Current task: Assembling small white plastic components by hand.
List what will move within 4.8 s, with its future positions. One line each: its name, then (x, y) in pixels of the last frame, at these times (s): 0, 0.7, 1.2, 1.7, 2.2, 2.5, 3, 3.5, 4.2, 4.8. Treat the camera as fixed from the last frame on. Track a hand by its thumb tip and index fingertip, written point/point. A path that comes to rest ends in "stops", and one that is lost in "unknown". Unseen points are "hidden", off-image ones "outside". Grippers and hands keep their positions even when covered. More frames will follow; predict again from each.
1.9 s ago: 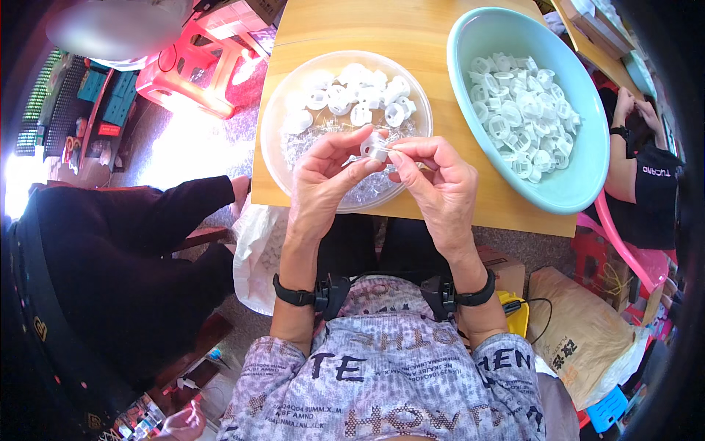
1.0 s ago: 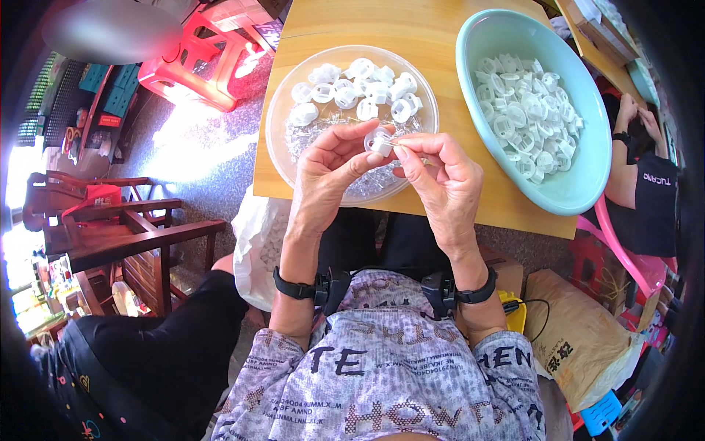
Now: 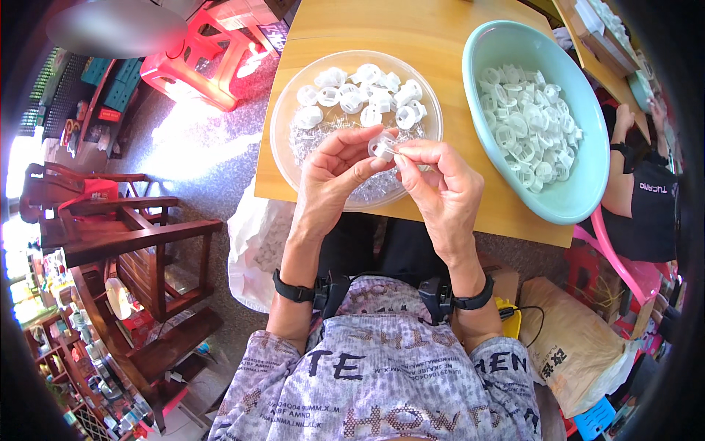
white plastic cap: (382, 148) (385, 153) (388, 169) (390, 189) (508, 122) hidden hidden hidden hidden hidden
white plastic cap: (308, 117) (308, 117) (308, 117) (308, 117) (308, 117) (315, 114) (343, 117) (337, 133) (296, 162) (298, 166)
left hand: (380, 161)/(377, 126) (385, 169)/(382, 131) (387, 189)/(384, 155) (391, 209)/(387, 188) (320, 162)/(314, 137) (309, 127)/(309, 106) (349, 129)/(348, 107) (343, 144)/(336, 105) (279, 159)/(295, 155) (283, 164)/(298, 153)
right hand: (403, 161)/(406, 153) (407, 163)/(410, 153) (407, 174)/(408, 165) (410, 190)/(409, 182) (532, 130)/(530, 121) (558, 128)/(561, 110) (399, 178)/(402, 167) (382, 195)/(386, 187) (352, 134)/(349, 126) (338, 129)/(340, 123)

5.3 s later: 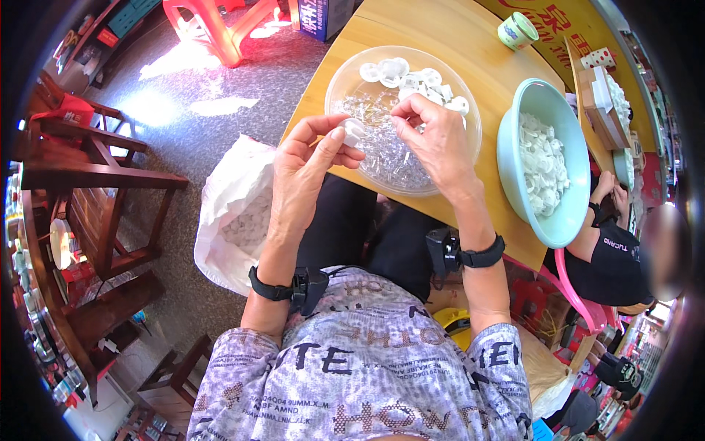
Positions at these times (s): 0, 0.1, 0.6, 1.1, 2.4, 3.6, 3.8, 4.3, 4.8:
white plastic cap: (352, 131) (358, 129) (398, 138) (407, 140) (402, 145) (406, 154) (408, 160) (478, 147) hidden
white plastic cap: (417, 104) (417, 104) (417, 104) (417, 104) (417, 104) (417, 104) (417, 104) (417, 104) (403, 107)
small metal pin: (390, 117) (394, 126) (411, 155) (411, 152) (414, 150) (416, 156) hidden hidden hidden
left hand: (338, 132)/(347, 117) (349, 132)/(356, 113) (396, 155)/(397, 144) (387, 145)/(393, 137) (400, 158)/(393, 130) (402, 170)/(398, 143) (403, 177)/(399, 157) (420, 141)/(421, 115) (405, 116)/(397, 93)
right hand: (400, 121)/(400, 121) (403, 132)/(402, 129) (417, 157)/(422, 144) (418, 161)/(423, 152) (421, 161)/(424, 153) (423, 167)/(425, 159) (423, 168)/(423, 162) (491, 161)/(492, 155) (525, 161)/(535, 147)

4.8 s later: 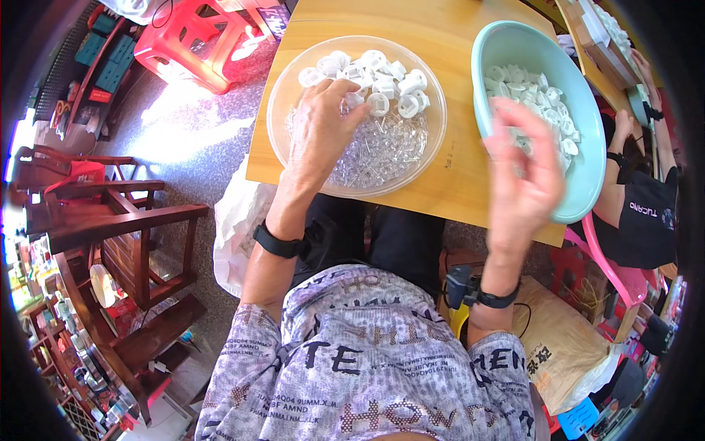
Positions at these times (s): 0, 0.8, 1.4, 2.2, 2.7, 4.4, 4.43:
white plastic cap: (352, 103) (319, 140) (354, 153) (355, 152) (352, 145) (352, 151) (352, 152)
small metal pin: hidden (381, 121) (371, 133) (374, 142) (364, 150) (365, 156) (365, 156)
left hand: (363, 109)/(350, 87) (318, 147)/(320, 121) (352, 154)/(357, 136) (356, 162)/(362, 135) (351, 157)/(355, 121) (343, 162)/(357, 128) (341, 161)/(356, 128)
right hand: (497, 127)/(504, 107) (388, 127)/(392, 126) (383, 131)/(381, 120) (385, 151)/(388, 143) (377, 160)/(379, 149) stops

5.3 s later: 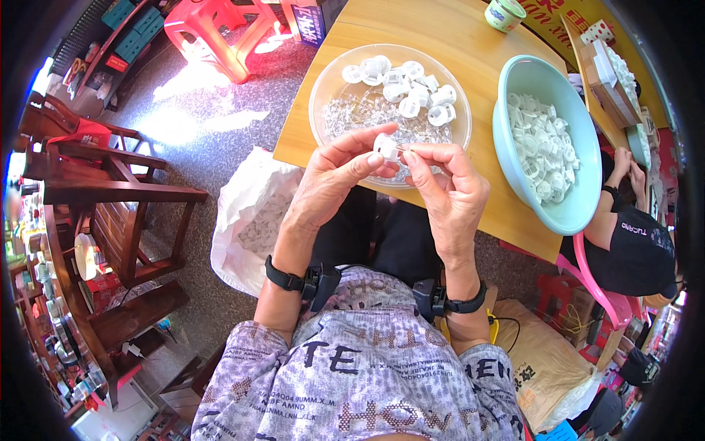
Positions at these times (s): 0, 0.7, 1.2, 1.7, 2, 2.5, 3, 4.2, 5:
white plastic cap: (387, 147) (391, 154) (419, 157) hidden hidden hidden hidden hidden hidden
white plastic cap: (410, 107) (410, 107) (410, 107) (407, 110) (393, 109) (361, 109) (365, 116) hidden hidden
left hand: (378, 155)/(389, 129) (387, 170)/(390, 135) (416, 167)/(419, 133) (417, 116)/(403, 105) (395, 102)/(388, 104) (337, 106)/(354, 104) (356, 116)/(355, 114) (385, 125)/(391, 123) (395, 134)/(398, 128)
right hand: (412, 159)/(415, 150) (409, 162)/(413, 156) (433, 163)/(435, 161) (580, 153)/(588, 144) (442, 138)/(446, 124) (400, 140)/(402, 136) (407, 135)/(412, 131) (398, 139)/(407, 124) (407, 135)/(411, 129)

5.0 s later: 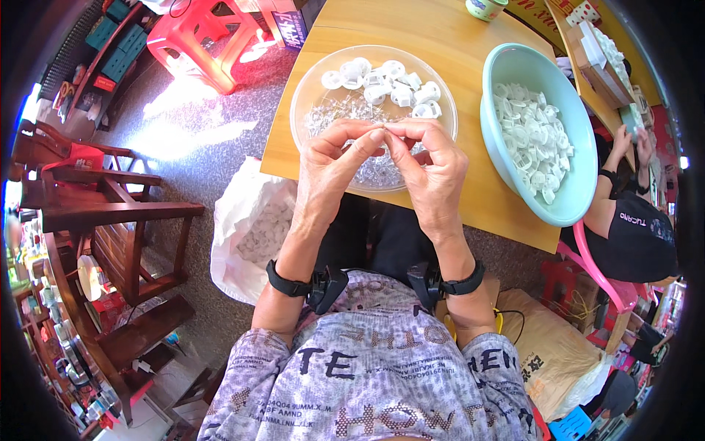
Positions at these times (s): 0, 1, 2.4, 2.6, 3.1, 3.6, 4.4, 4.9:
white plastic cap: hidden (381, 134) (378, 148) (377, 152) (376, 154) (381, 156) (392, 168) (400, 176)
small metal pin: (383, 128) (394, 145) (394, 153) (394, 153) (391, 159) (396, 159) hidden hidden
left hand: (377, 139)/(381, 132) (368, 143)/(369, 117) (376, 157)/(366, 151) (376, 160)/(373, 139) (375, 165)/(375, 135) (379, 168)/(378, 137) (385, 187)/(385, 154) (392, 195)/(395, 171)
right hand: (390, 138)/(394, 133) (400, 156)/(407, 147) (403, 163)/(407, 158) (402, 163)/(407, 158) (399, 172)/(406, 166) (404, 169)/(411, 165) (410, 177)/(415, 170) (413, 179)/(418, 176)

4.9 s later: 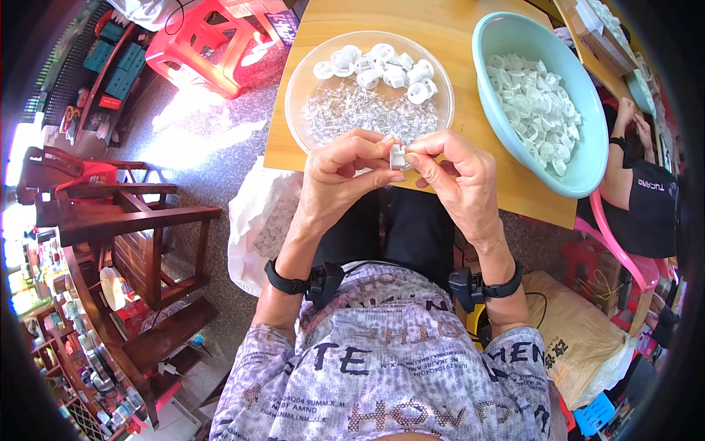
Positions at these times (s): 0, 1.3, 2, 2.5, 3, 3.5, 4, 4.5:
white plastic cap: (368, 79) (343, 109) (344, 134) (340, 187) (357, 200) (364, 208) (344, 236) (353, 232)
small metal pin: hidden hidden hidden hidden (394, 126) (388, 179) (366, 220) (364, 215)
left hand: (394, 177)/(394, 153) (346, 114)/(344, 100) (352, 133)/(346, 105) (345, 181)/(344, 158) (355, 189)/(371, 175) (372, 199)/(379, 187) (360, 228)/(366, 215) (345, 214)/(354, 208)
right hand: (412, 159)/(417, 156) (399, 127)/(398, 118) (401, 126)/(402, 117) (404, 120)/(398, 116) (404, 126)/(411, 122) (395, 177)/(400, 173) (376, 226)/(376, 194) (368, 225)/(370, 214)

